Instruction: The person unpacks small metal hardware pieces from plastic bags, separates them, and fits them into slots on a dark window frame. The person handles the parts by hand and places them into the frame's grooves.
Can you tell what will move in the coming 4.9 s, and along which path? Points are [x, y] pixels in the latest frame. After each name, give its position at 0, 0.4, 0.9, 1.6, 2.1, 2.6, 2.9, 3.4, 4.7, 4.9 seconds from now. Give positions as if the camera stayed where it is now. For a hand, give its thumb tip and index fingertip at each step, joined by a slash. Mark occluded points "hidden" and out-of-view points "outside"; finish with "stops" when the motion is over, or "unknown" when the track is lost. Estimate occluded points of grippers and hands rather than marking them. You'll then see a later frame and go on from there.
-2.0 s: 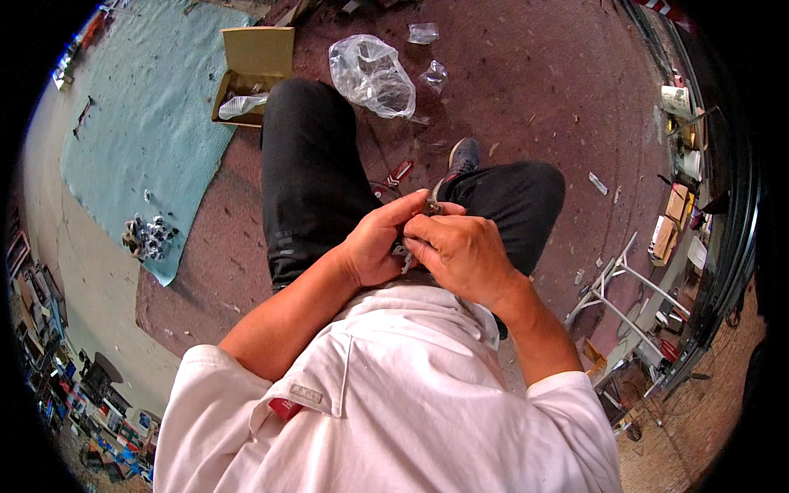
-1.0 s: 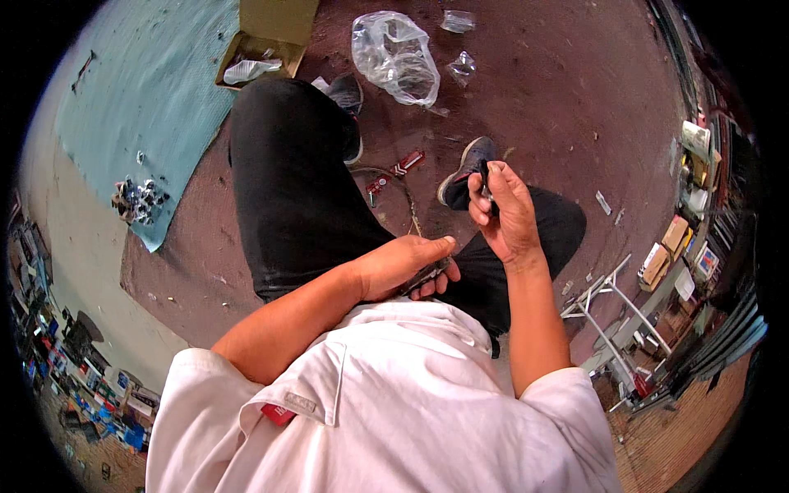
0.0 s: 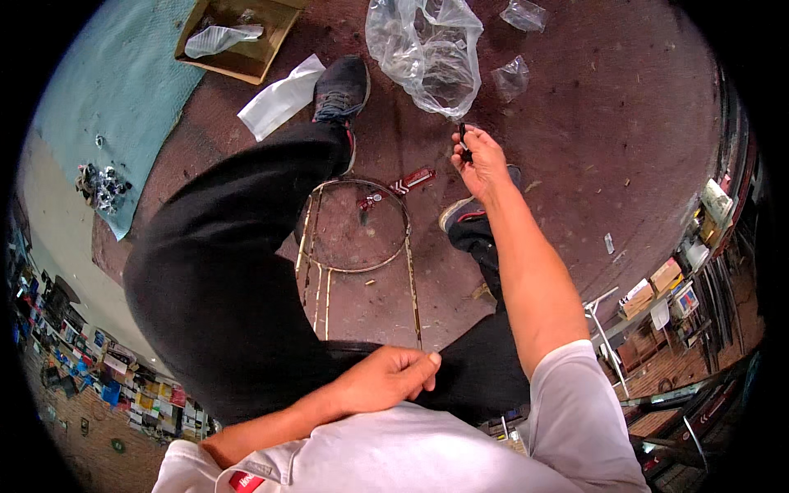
small black hardware piece: [465, 143] [466, 74] hidden hidden hidden hidden hidden hidden hidden hidden
left hand: [440, 357]/[426, 392] [437, 350]/[427, 383] [438, 349]/[429, 379] [433, 349]/[424, 379] [442, 348]/[433, 377] [438, 347]/[430, 376] [437, 350]/[432, 376] [435, 348]/[424, 378] [419, 359]/[411, 388] [414, 334]/[410, 369]
right hand: [465, 131]/[464, 127] [466, 59]/[459, 60] [448, 156]/[445, 161] [413, 215]/[412, 215] [438, 228]/[436, 228] [434, 201]/[433, 202] [410, 214]/[408, 213] [383, 251]/[383, 251] [401, 200]/[403, 204] [400, 186]/[405, 198]

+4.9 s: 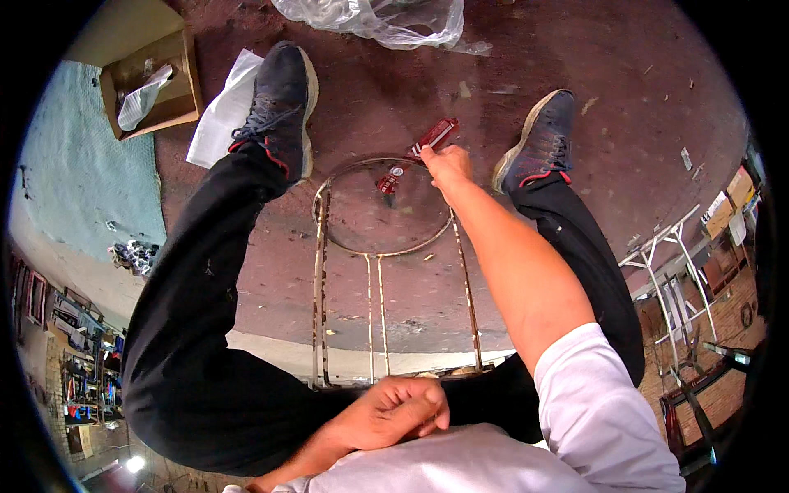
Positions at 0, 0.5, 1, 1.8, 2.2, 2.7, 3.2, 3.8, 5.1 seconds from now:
bunch of silver metal hardware pieces: hidden [337, 363] [99, 442] [70, 407] [59, 405] [75, 412] [68, 407] [52, 388] [69, 384]
large clear plastic bag of parts: [372, 17] [372, 17] [372, 17] outside outside outside outside outside outside
left hand: [439, 391]/[441, 426] [293, 316]/[357, 373] unknown
right hand: [425, 148]/[437, 159] [419, 141]/[429, 151] [447, 114]/[453, 121] [440, 28]/[442, 35] outside [451, 21]/[451, 31] outside outside outside

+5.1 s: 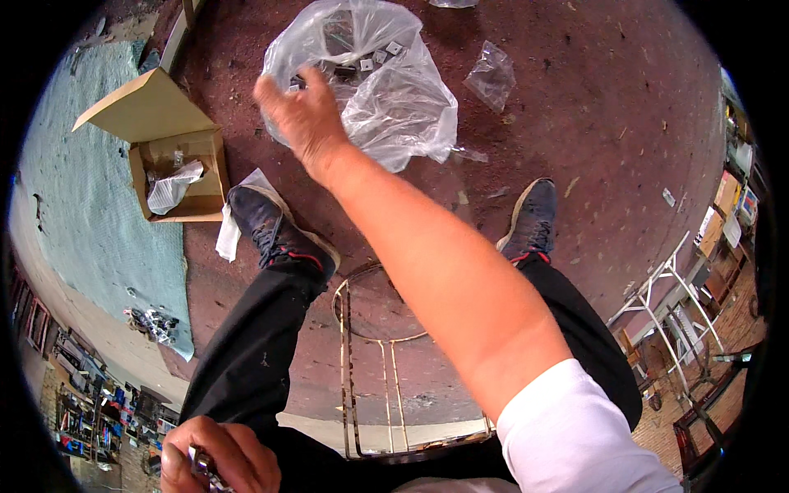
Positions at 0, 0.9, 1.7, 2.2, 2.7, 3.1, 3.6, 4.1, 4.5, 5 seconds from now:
bunch of silver metal hardware pieces: [207, 470] [189, 466] [224, 434] [208, 441] [322, 478] [366, 472] [389, 486] [424, 484] [434, 486] outside
large clear plastic bag of parts: [364, 81] [229, 95] stops
left hand: [154, 445]/[245, 489] [152, 464]/[227, 492] [177, 402]/[241, 443] [172, 412]/[233, 457] [230, 424]/[326, 446] [267, 435]/[367, 458] [287, 485]/[415, 479] [317, 477]/[454, 485] [329, 478]/[477, 481] [330, 492]/outside
right hand: [260, 87]/[290, 73] [190, 198]/[190, 168] [429, 302]/[431, 300] [386, 353]/[388, 349] [402, 342]/[399, 336] [388, 491]/[424, 482] outside/[510, 482] [444, 482]/[479, 468] [427, 486]/[470, 475] [447, 486]/[480, 467]

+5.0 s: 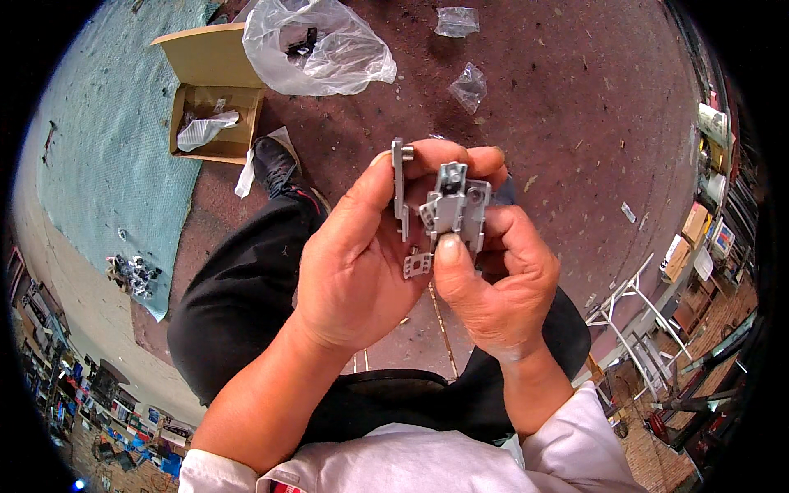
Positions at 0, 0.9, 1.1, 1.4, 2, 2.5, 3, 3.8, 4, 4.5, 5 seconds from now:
bunch of silver metal hardware pieces: [446, 208] [463, 204] [452, 212] [459, 217] [457, 210] [436, 211] [393, 219] [240, 232] [232, 238] [237, 221] [232, 193]
left hand: [370, 160]/[455, 140] [377, 158]/[456, 150] [379, 159]/[457, 150] [377, 162]/[455, 153] [382, 163]/[456, 159] [389, 175]/[447, 178] [344, 176]/[410, 181] [193, 153]/[241, 141] [192, 156]/[245, 152] [215, 168]/[253, 181] [225, 150]/[248, 171]
right hand: [435, 244]/[457, 231] [455, 238]/[479, 229] [443, 243]/[480, 231] [447, 245]/[488, 231] [451, 232]/[485, 224] [451, 233]/[479, 210] [479, 246]/[494, 221] [488, 221]/[492, 208] [487, 220]/[489, 205] [504, 213]/[505, 200] [546, 198]/[543, 189]

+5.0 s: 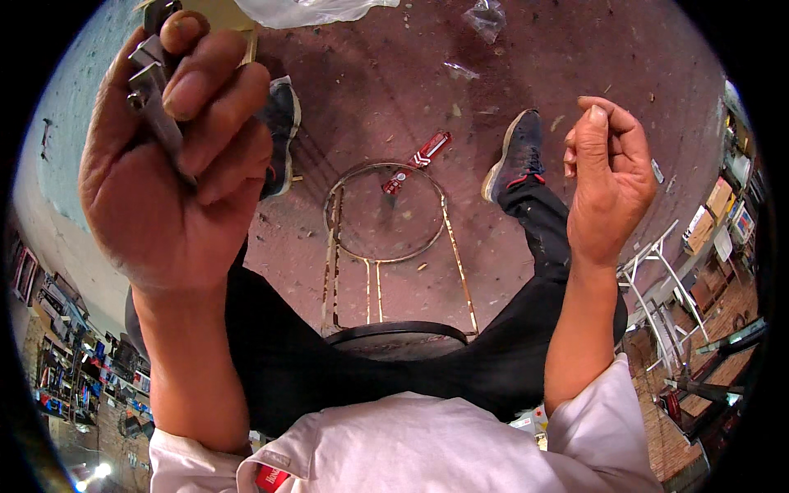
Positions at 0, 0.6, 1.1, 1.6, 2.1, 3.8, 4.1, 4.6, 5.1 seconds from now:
bunch of silver metal hardware pieces: [154, 86] [166, 22] outside [146, 50] [166, 42] hidden hidden hidden hidden
red and white packaging strip: [419, 160] [419, 160] [419, 160] [419, 160] [419, 160] [416, 161] [403, 152] [456, 116] [520, 131]
left hand: [148, 41]/[170, 53] [167, 1]/[184, 15] unknown
right hand: [588, 114]/[582, 104] [634, 139]/[628, 133] [614, 183]/[609, 179] [606, 182]/[602, 180] [540, 212]/[537, 214] [416, 162]/[425, 163] [400, 156]/[406, 154] [461, 113]/[459, 115] [526, 133]/[525, 136]

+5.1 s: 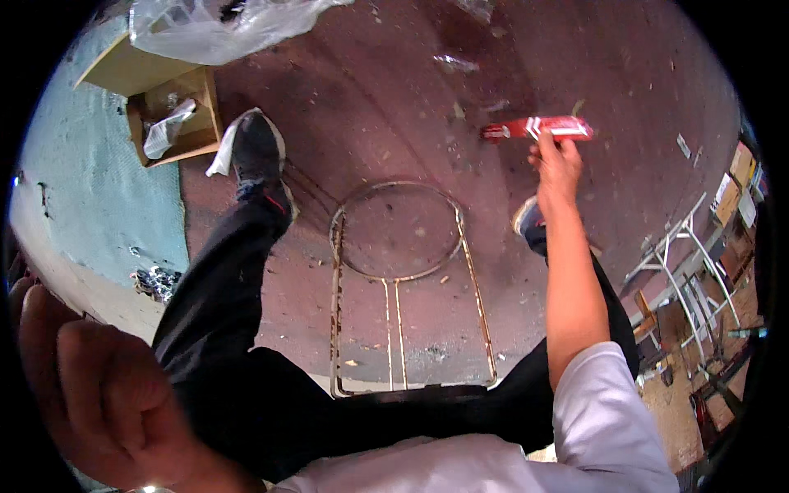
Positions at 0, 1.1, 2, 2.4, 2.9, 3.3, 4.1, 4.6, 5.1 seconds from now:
bunch of silver metal hardware pieces: hidden hidden [41, 369] [113, 406] [229, 455] hidden hidden hidden hidden
red and white packaging strip: [536, 128] [501, 131] stops
white plastic sleeve: [223, 153] [223, 153] [223, 153] [223, 153] [223, 153] [223, 153] [236, 98] [281, 13] [293, 34]
right hand: [544, 129]/[542, 131] [472, 177]/[470, 180] [415, 132]/[419, 140] [366, 133]/[372, 139] [291, 139]/[300, 139] [238, 181]/[224, 151] [245, 72]/[242, 67] outside [397, 222]/[390, 206]

